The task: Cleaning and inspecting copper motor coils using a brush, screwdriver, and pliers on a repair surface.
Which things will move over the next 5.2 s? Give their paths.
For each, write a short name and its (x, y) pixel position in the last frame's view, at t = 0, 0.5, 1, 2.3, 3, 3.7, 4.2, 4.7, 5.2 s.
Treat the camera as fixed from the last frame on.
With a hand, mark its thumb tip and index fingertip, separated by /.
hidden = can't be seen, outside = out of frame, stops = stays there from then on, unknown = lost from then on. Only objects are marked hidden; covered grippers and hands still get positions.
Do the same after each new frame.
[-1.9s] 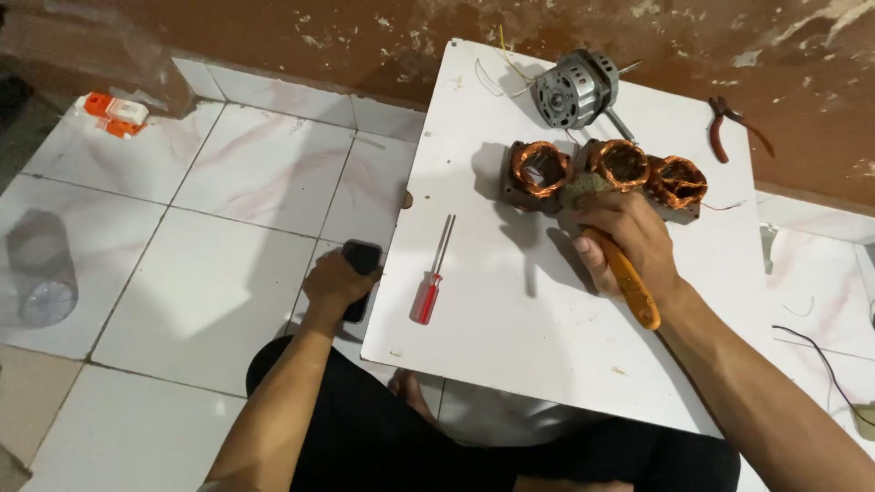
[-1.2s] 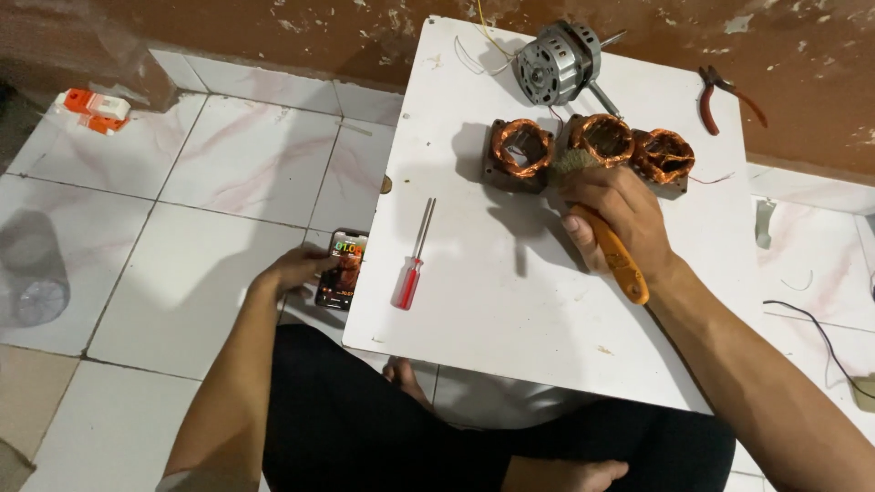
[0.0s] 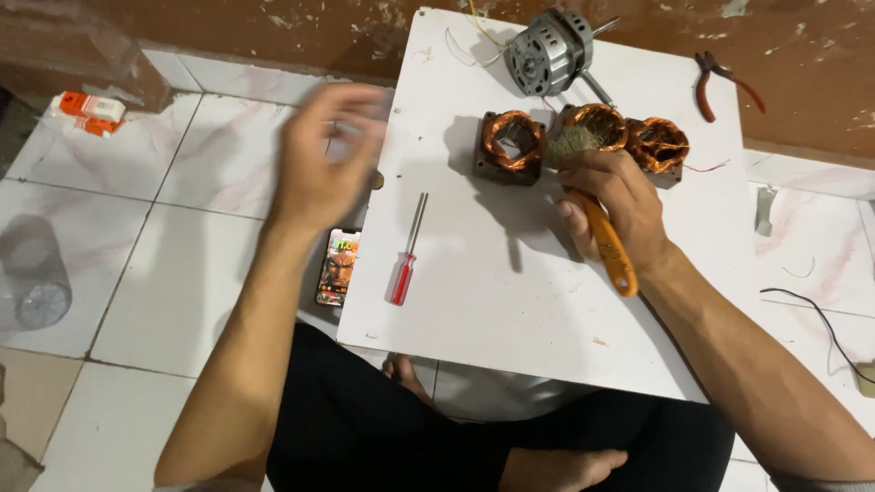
orange-handled paintbrush: (595, 215) (630, 118) (574, 179) (585, 164) (563, 184) (565, 181) (611, 157) (565, 199) (607, 180)
copper-wound stator: (510, 146) (499, 143) (499, 145) (511, 136) stops
left hand: (379, 135)/(378, 99) (536, 76)/(527, 113) (529, 109)/(513, 126) (514, 188)/(528, 108) (520, 170)/(529, 99) (521, 170)/(528, 101) (517, 176)/(527, 106) (530, 170)/(539, 102) (506, 177)/(530, 107)
right hand: (557, 199)/(564, 178) (591, 124)/(593, 111) (540, 177)/(530, 167) (558, 157)/(544, 146) (542, 184)/(527, 158) (544, 180)/(532, 150) (585, 141)/(571, 120) (523, 175)/(520, 162) (578, 163)/(558, 160)

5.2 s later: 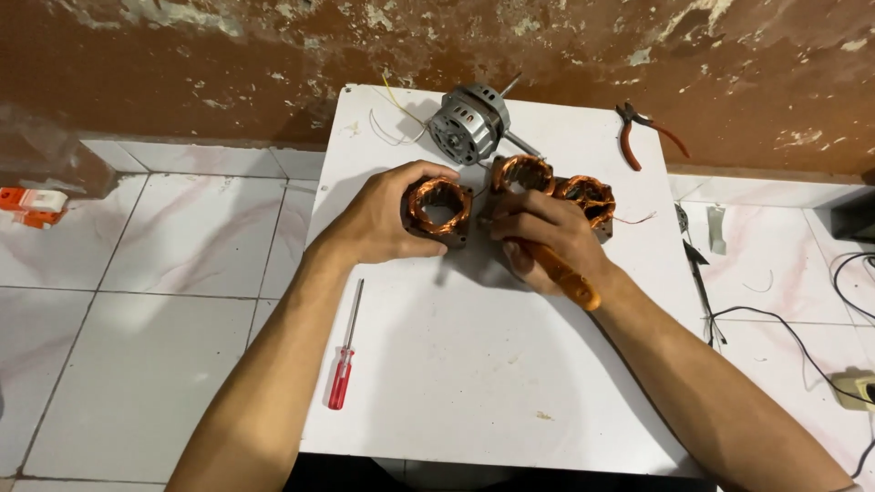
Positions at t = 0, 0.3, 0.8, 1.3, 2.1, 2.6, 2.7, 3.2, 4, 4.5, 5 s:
orange-handled paintbrush: (537, 253) (519, 276) (530, 244) (519, 260) (524, 243) (519, 292) (510, 255) (549, 246) (554, 228) (524, 253) (553, 275)
copper-wound stator: (437, 210) (438, 213) (436, 219) (433, 221) (430, 215) (430, 214) (429, 214) (434, 218) (443, 221) (447, 216) (442, 181)
left hand: (442, 252)/(457, 179) (453, 256)/(453, 184) (445, 265)/(457, 196) (440, 268)/(459, 190) (442, 252)/(451, 193) (431, 250)/(454, 195) (432, 249)/(453, 194) (441, 257)/(449, 178) (447, 250)/(464, 188) (456, 225)/(459, 183) (446, 204)/(443, 140)
right hand: (505, 240)/(488, 236) (479, 270)/(463, 259) (504, 231)/(486, 229) (477, 253)/(482, 266) (482, 247)/(484, 251) (466, 281)/(455, 265) (473, 250)/(466, 245) (509, 234)/(502, 217) (526, 214)/(516, 203) (496, 236)/(486, 223) (511, 258)/(498, 245)

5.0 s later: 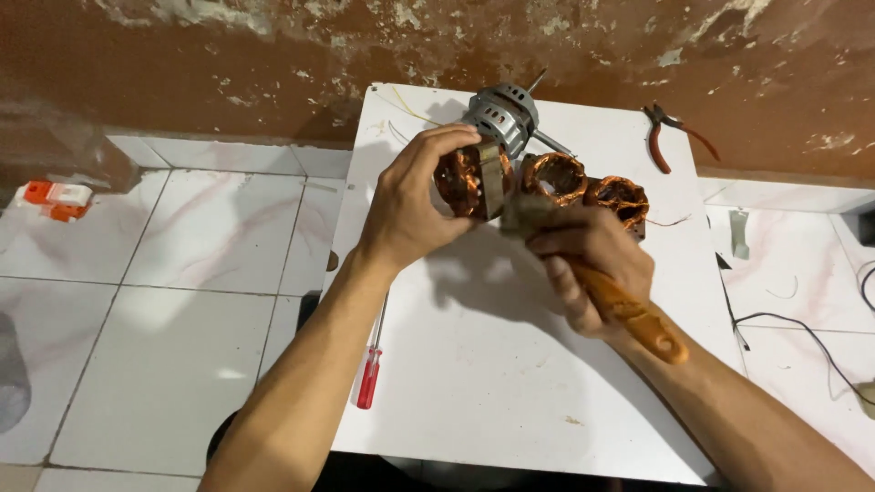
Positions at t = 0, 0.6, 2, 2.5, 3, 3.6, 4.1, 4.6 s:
orange-handled paintbrush: (589, 279) (590, 298) (563, 288) (596, 309) (585, 280) (580, 296) (622, 309) (592, 273)
copper-wound stator: (474, 180) (487, 204) (463, 180) (456, 181) (460, 211) (468, 234) (481, 245) (477, 245)
left hand: (476, 203)/(479, 138) (494, 224)/(488, 161) (445, 160)/(469, 148) (412, 153)/(464, 138) (424, 171)/(480, 175) (465, 191)/(474, 243) (494, 224)/(475, 245) (476, 220)/(496, 233)
right hand: (546, 260)/(532, 246) (554, 300)/(539, 290) (528, 284)/(518, 265) (552, 295)/(535, 291) (543, 263)/(523, 255) (553, 304)/(536, 280) (588, 297)/(566, 275) (555, 253)/(534, 251)

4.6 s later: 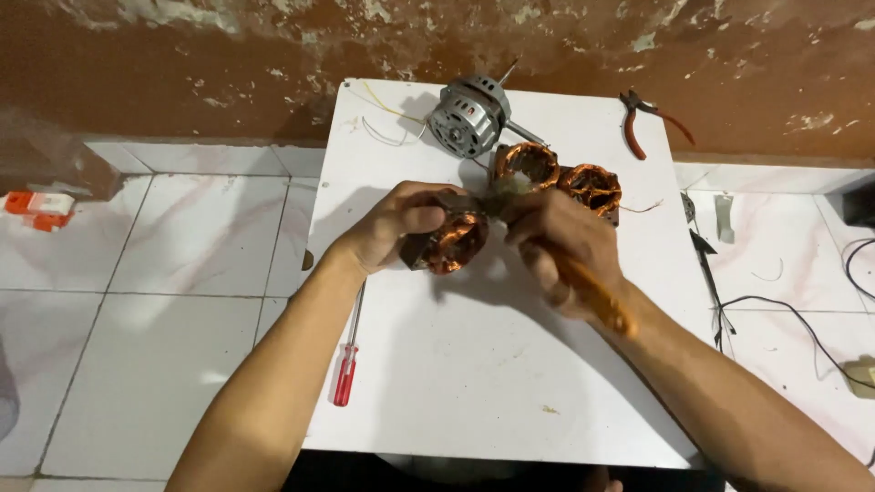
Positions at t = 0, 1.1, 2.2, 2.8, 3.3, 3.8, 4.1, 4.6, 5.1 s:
orange-handled paintbrush: (561, 261) (488, 328) (519, 322) (496, 311) (536, 259) (508, 256) (505, 257) (615, 169) (594, 260)
copper-wound stator: (447, 238) (432, 188) (459, 197) (431, 178) (430, 182) (398, 157) (404, 159) (411, 165) (427, 173)
left hand: (443, 213)/(467, 225) (393, 144)/(458, 157) (445, 157)/(477, 159) (393, 135)/(447, 135) (384, 136)/(444, 148) (337, 128)/(402, 119) (345, 124)/(407, 117) (358, 126)/(412, 121) (378, 132)/(434, 137)
right hand: (523, 242)/(505, 242) (449, 319)/(439, 315) (476, 314)/(487, 309) (465, 300)/(455, 292) (501, 259)/(487, 230) (491, 251)/(484, 244) (488, 269)/(473, 244) (596, 160)/(584, 130) (574, 255)/(532, 230)

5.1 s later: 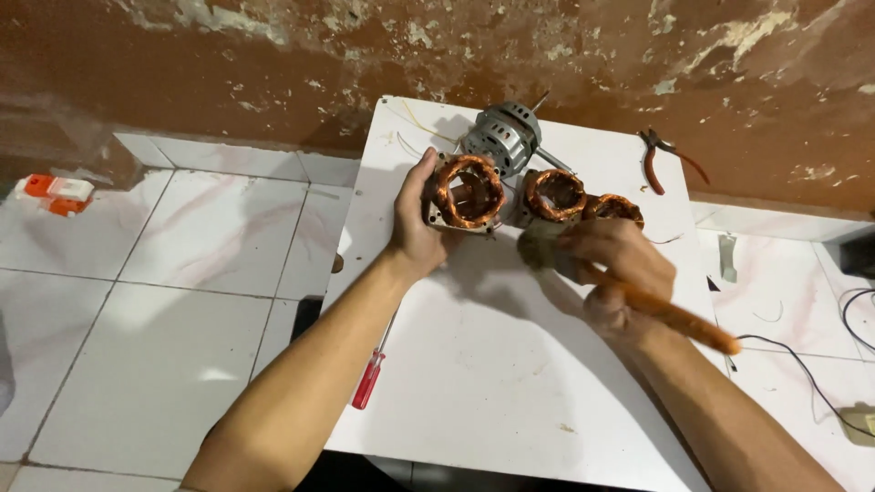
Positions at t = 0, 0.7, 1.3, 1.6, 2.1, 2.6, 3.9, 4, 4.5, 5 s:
orange-handled paintbrush: (622, 290) (569, 279) (517, 311) (526, 315) (540, 289) (542, 312) (592, 290) (567, 277) (581, 241) (558, 256)
copper-wound stator: (465, 193) (463, 198) (467, 201) (465, 192) (474, 195) (470, 201) (473, 241) (476, 240) (471, 225) (480, 230)
left hand: (425, 150)/(475, 160) (427, 160)/(481, 163) (431, 167)/(478, 168) (436, 158)/(476, 158) (461, 169)/(476, 156) (453, 167)/(486, 156) (464, 195)/(503, 184) (471, 195)/(511, 187) (506, 243)/(494, 222) (520, 254)/(495, 220)
right hand: (605, 283)/(562, 256) (534, 256)/(525, 248) (492, 295)/(480, 285) (499, 308)/(483, 284) (515, 279)/(503, 268) (517, 303)/(499, 288) (556, 260)/(549, 248) (527, 255)/(523, 245) (567, 233)/(573, 233) (554, 266)/(571, 267)

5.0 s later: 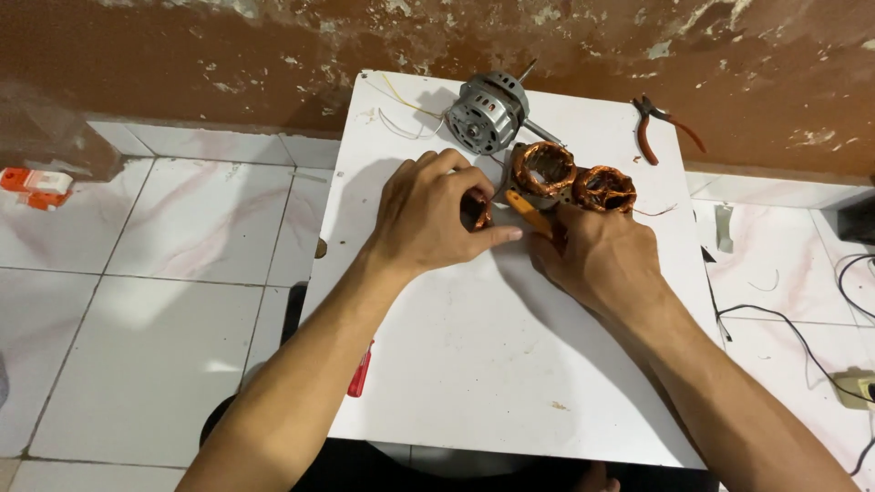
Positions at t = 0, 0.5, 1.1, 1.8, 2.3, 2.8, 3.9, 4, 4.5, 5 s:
orange-handled paintbrush: (550, 232) (547, 249) (567, 264) (567, 264) (567, 264) (567, 264) (567, 264) (567, 264) (567, 264) hidden
copper-wound stator: (469, 209) (467, 227) (471, 230) (480, 222) (477, 215) stops
red-handled cutting pliers: (658, 126) (658, 126) (665, 124) (663, 122) (672, 121) (711, 61) (465, 269) (460, 273) (468, 249) (490, 228)
left hand: (510, 232)/(483, 197) (466, 195)/(470, 188) (472, 214)/(481, 198) (488, 187)/(481, 187) (504, 154)/(499, 180) (488, 169)/(490, 183) (493, 159)/(466, 190) (491, 161)/(462, 186) (492, 164)/(468, 184) (493, 164)/(469, 184)
right hand: (546, 243)/(564, 243) (548, 251)/(570, 253) (641, 133)/(649, 151) (627, 129)/(666, 121) (648, 125)/(668, 122) (744, 73)/(720, 67) (446, 278)/(442, 251) (444, 280)/(439, 252) (458, 251)/(452, 226) (480, 227)/(476, 196)

